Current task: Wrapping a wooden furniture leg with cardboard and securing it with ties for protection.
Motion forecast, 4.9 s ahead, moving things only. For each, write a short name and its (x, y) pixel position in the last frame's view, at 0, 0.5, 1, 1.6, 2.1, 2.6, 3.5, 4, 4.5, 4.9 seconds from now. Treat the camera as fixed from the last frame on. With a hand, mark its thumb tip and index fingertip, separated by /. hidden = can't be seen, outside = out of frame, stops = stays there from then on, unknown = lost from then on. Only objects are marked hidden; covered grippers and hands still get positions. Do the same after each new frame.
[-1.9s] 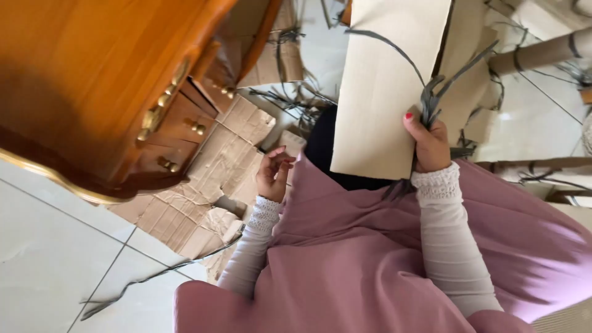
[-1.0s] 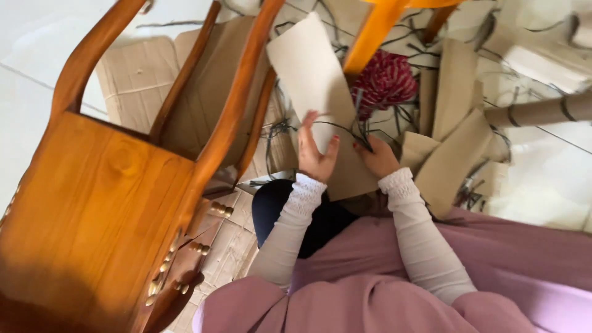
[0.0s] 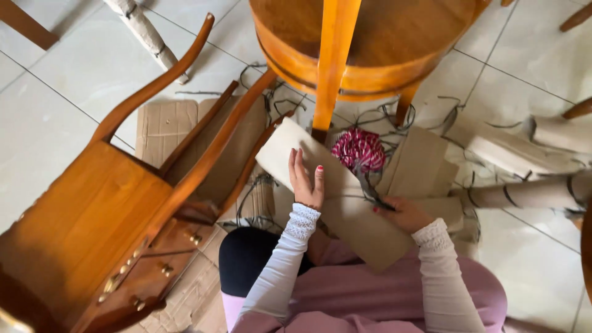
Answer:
small wooden cabinet with curved legs: (125, 213) (125, 213) (125, 213) (125, 213) (125, 213) (125, 213) (126, 206) (135, 214) (135, 232) (128, 249)
long beige cardboard sheet: (333, 194) (326, 188) (327, 193) (315, 189) (338, 192) (316, 183) (282, 139) (298, 135) (308, 146) (270, 173)
bunch of dark plastic ties: (375, 198) (361, 190) (365, 198) (359, 201) (371, 200) (365, 207) (324, 182) (337, 186) (354, 203) (346, 215)
round wooden table: (356, 32) (358, 29) (373, 32) (390, 0) outside (386, 110) stops
left hand: (320, 168)/(300, 150) (330, 128)/(310, 109) (360, 120)/(340, 101) (397, 93)/(376, 76) (352, 156)/(344, 134) (259, 202)/(252, 187) (218, 163)/(211, 151) (239, 196)/(227, 174) (238, 228)/(234, 208) (239, 258)/(237, 238)
right hand: (375, 209)/(375, 211) (362, 202)/(359, 200) (364, 204)/(360, 204) (353, 206)/(361, 211) (362, 206)/(361, 205) (359, 213)/(366, 222) (324, 191)/(333, 203) (336, 188)/(343, 206) (351, 203)/(359, 222) (335, 221)/(354, 228)

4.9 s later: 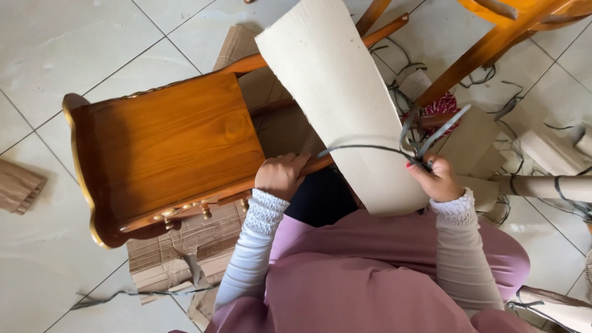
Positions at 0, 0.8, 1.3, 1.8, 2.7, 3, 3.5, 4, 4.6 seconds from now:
small wooden cabinet with curved legs: (208, 143) (217, 165) (216, 152) stops
long beige cardboard sheet: (347, 106) (348, 127) (323, 129) (285, 128) (280, 249) (352, 134) (343, 127) (361, 126) (377, 137)
bunch of dark plastic ties: (418, 160) (400, 175) (403, 168) (483, 185) (410, 195) (393, 198) (382, 188) stops
left hand: (305, 178)/(307, 159) (304, 175)/(305, 160) (326, 172)/(317, 163) (311, 170)/(294, 157) (336, 265)/(306, 262) (362, 167)/(350, 161) (365, 154)/(349, 148) (387, 179)/(374, 160) (316, 148)/(323, 144)
right hand: (401, 165)/(418, 175) (404, 170)/(423, 184) (391, 166)/(403, 181) (461, 171)/(448, 191) (401, 161)/(418, 164) (380, 188)/(387, 186) (399, 170)/(406, 170) (389, 150)/(376, 120) (404, 141)/(386, 117)

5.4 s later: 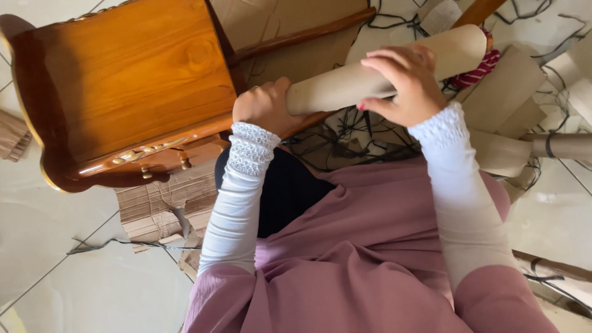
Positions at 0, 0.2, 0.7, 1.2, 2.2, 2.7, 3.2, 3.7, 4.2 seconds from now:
long beige cardboard sheet: (365, 81) (368, 76) (371, 73) (370, 74) (345, 94) (348, 92) (377, 77) (372, 74) (372, 73)
single dark plastic tie: hidden hidden hidden hidden hidden (337, 139) (334, 126) (288, 97) (286, 92)
left hand: (325, 116)/(281, 96) (306, 110)/(284, 95) (298, 128)/(293, 100) (302, 117)/(291, 99) (275, 92)/(285, 84) (279, 92)/(287, 89) (312, 115)/(305, 80) (286, 93)/(278, 99) (279, 78)/(275, 79)
right hand: (356, 103)/(366, 63) (332, 109)/(349, 74) (337, 84)/(343, 69) (333, 81)/(325, 71) (332, 152)/(333, 135) (333, 137)/(334, 135) (335, 105)/(336, 113) (283, 73)/(283, 68) (283, 89)/(292, 89)

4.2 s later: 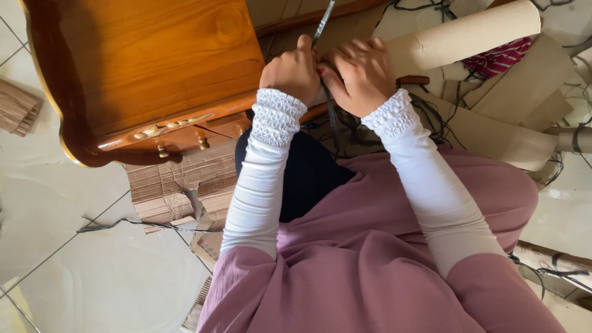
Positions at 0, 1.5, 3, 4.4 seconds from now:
single dark plastic tie: (320, 69) (323, 89) (339, 107) (320, 89)
left hand: (312, 54)/(306, 56) (327, 96)/(314, 69) (328, 93)/(313, 50) (330, 99)/(332, 56)
right hand: (321, 65)/(328, 65) (338, 85)/(331, 82) (337, 109)/(339, 87) (319, 108)/(319, 95)

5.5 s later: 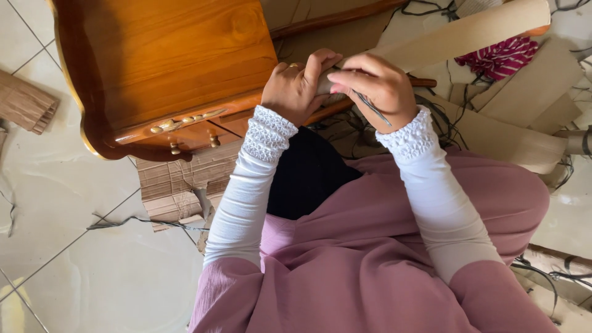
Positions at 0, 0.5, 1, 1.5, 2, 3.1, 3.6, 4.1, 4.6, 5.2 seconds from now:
single dark plastic tie: (344, 83) (342, 78) (341, 77) (345, 80) (332, 87) (321, 85) (315, 91) (317, 88) (322, 93) (323, 92)
left hand: (343, 94)/(334, 53) (322, 96)/(334, 53) (339, 91)/(332, 54) (334, 92)/(333, 64) (340, 90)/(322, 80) (308, 71)/(314, 79) (301, 50)/(290, 62) (301, 49)/(289, 63) (305, 74)/(273, 65) (326, 89)/(323, 95)
right hand: (336, 81)/(332, 76) (338, 65)/(346, 74) (347, 82)/(346, 78) (342, 92)/(350, 80) (340, 88)/(336, 88) (330, 87)/(328, 85) (322, 102)/(326, 114) (326, 112)/(325, 121) (328, 119)/(325, 127) (329, 122)/(327, 134)

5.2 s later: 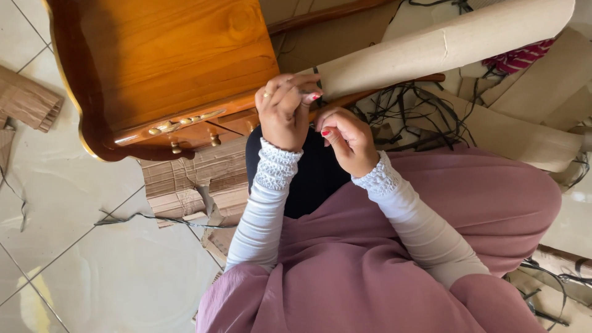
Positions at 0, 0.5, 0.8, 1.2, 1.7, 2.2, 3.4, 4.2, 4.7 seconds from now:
single dark plastic tie: (318, 93) (321, 90) (327, 94) (319, 81) (319, 84) (319, 87) (318, 87) (319, 93) (340, 90)
left hand: (321, 89)/(319, 96) (312, 69)/(320, 83) (329, 87)/(322, 84) (327, 94)/(321, 102) (326, 79)/(320, 90) (323, 77)/(317, 82) (317, 92)/(307, 65) (306, 86)/(295, 78) (372, 143)/(366, 146)
right hand: (325, 124)/(323, 136) (329, 121)/(326, 129) (350, 110)/(341, 119) (326, 84)/(330, 77) (329, 96)/(326, 87) (322, 98)/(328, 89) (325, 90)/(322, 92) (328, 100)/(330, 104) (426, 145)/(425, 143)

